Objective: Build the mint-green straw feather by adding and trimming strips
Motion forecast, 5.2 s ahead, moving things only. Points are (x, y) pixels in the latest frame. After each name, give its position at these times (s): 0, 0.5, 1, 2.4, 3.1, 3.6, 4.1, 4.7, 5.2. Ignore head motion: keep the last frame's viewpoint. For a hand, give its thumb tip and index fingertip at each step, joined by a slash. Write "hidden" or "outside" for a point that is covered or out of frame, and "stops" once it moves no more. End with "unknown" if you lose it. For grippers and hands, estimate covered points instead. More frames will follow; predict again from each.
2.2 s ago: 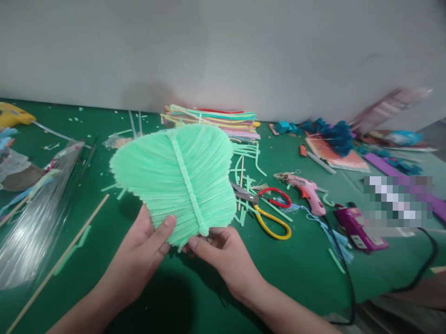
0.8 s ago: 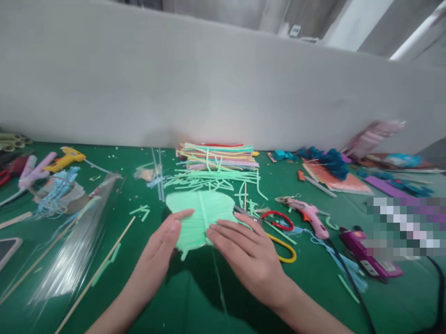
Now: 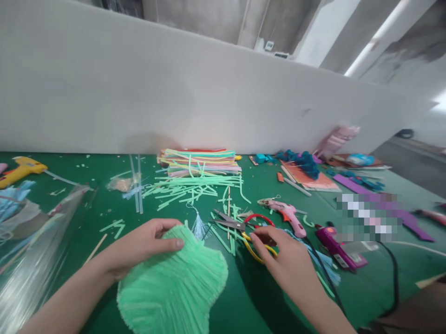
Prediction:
mint-green pipe-cleaner feather fan: (174, 286) (194, 283) (197, 294) (195, 302) (195, 304) (195, 305) (195, 305) (201, 301) (205, 293)
pink hot glue gun: (284, 212) (284, 209) hidden (239, 232) (239, 232) (241, 233) (274, 191) (273, 202) (273, 202)
left hand: (187, 242)/(189, 237) (207, 243)/(202, 245) (206, 251)/(206, 250) (200, 249)/(205, 248) (199, 249)/(202, 246) (199, 250)/(202, 248) (206, 262)/(203, 254) (209, 269)/(208, 265) (209, 257)/(201, 248)
right hand: (256, 235)/(255, 236) (279, 217)/(293, 218) unknown

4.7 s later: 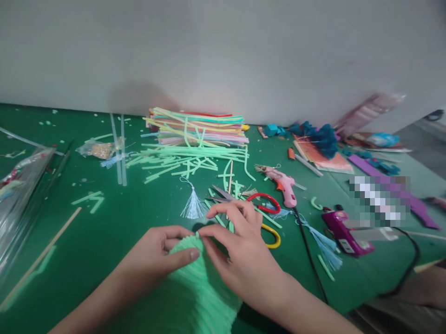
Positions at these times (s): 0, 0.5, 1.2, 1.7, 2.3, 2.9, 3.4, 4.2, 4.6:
mint-green pipe-cleaner feather fan: (190, 292) (194, 284) (220, 292) (220, 294) (218, 294) (207, 283) (199, 284) (188, 275) (188, 275)
scissors with red and yellow handles: (252, 207) (252, 207) (252, 207) (252, 207) (252, 207) (252, 207) (252, 207) (246, 208) (258, 215)
left hand: (201, 254)/(201, 247) (201, 243)/(193, 229) (192, 240)/(190, 249) (185, 256)/(186, 256) (187, 254)/(185, 263) (167, 223)/(172, 223) (159, 227)/(170, 248) (170, 236)/(180, 219) (168, 251)/(189, 215)
right hand: (209, 235)/(199, 236) (227, 242)/(228, 226) (207, 258)/(207, 252) (203, 253)/(205, 253) (196, 259)/(199, 251) (201, 248)/(195, 212) (209, 221)/(193, 228) (261, 223)/(247, 197) (267, 211)/(252, 197)

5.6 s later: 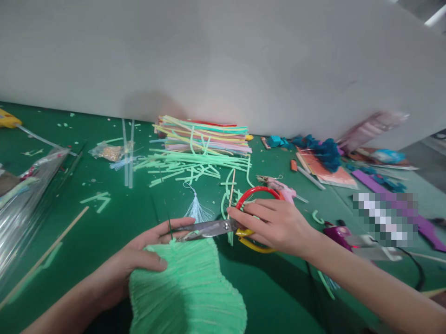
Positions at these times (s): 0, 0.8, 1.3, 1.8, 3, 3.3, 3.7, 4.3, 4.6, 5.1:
mint-green pipe-cleaner feather fan: (185, 290) (186, 292) (181, 270) (182, 233) (174, 238) (177, 236) (181, 234) (181, 278) (192, 265) (191, 263)
scissors with red and yellow handles: (234, 225) (249, 209) (269, 237) (181, 294) (172, 298) (192, 301) (269, 219) (271, 228) stops
left hand: (169, 265)/(192, 221) (173, 265)/(193, 230) (155, 215)/(166, 209) (90, 226)/(136, 202) (53, 229)/(133, 207) unknown
right hand: (244, 221)/(232, 212) (242, 231)/(251, 203) (264, 261)/(265, 230) (192, 332)/(185, 282) (185, 317)/(175, 288) (191, 308)/(197, 290) (263, 233)/(270, 220) (197, 228)/(194, 206) (204, 226)/(195, 216) (201, 223)/(195, 217)

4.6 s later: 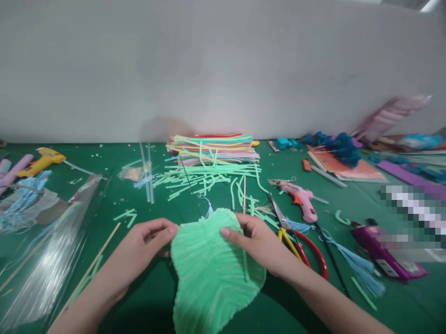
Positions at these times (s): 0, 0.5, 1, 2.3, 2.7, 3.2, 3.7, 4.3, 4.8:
mint-green pipe-cleaner feather fan: (215, 271) (213, 269) (201, 281) (220, 290) (213, 255) (186, 236) (182, 207) (168, 217) (171, 221)
left hand: (181, 225)/(183, 234) (186, 225)/(184, 231) (199, 234)/(192, 243) (217, 268)/(214, 261) (201, 258)/(200, 249) (158, 258)/(180, 243) unknown
right hand: (221, 234)/(212, 225) (219, 231)/(212, 226) (213, 248)/(210, 243) (213, 244)/(216, 241) (237, 221)/(234, 217) (264, 209)/(234, 202) (229, 233)/(217, 241) (214, 248)/(208, 249) (214, 249)/(202, 254)

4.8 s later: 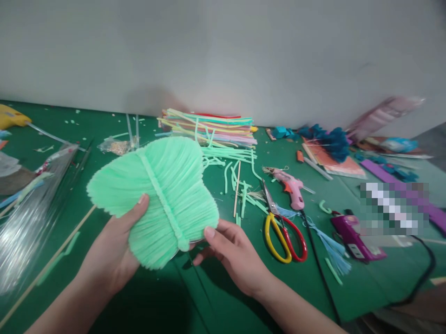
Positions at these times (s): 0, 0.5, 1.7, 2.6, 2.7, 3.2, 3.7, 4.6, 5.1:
mint-green pipe-cleaner feather fan: (160, 199) (162, 198) (189, 196) (181, 187) (172, 181) (181, 189) (206, 169) (221, 189) (222, 187)
right hand: (205, 229)/(191, 234) (205, 227)/(193, 234) (203, 253)/(188, 225) (205, 234)/(190, 229) (212, 218)/(198, 228) (203, 228)/(196, 223) (211, 221)/(210, 214) (208, 227)/(206, 202) (208, 228)/(205, 205)

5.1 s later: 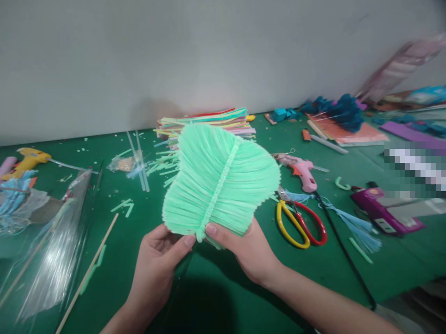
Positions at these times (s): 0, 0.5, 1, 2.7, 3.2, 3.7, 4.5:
mint-green pipe-cleaner feather fan: (220, 185) (223, 185) (227, 177) (224, 252) (272, 164) (243, 172) (252, 169)
right hand: (210, 226)/(206, 204) (213, 222)/(209, 212) (209, 230)/(208, 213) (233, 261)/(215, 229) (228, 227)/(220, 221) (230, 224)/(223, 215) (222, 222)/(220, 206)

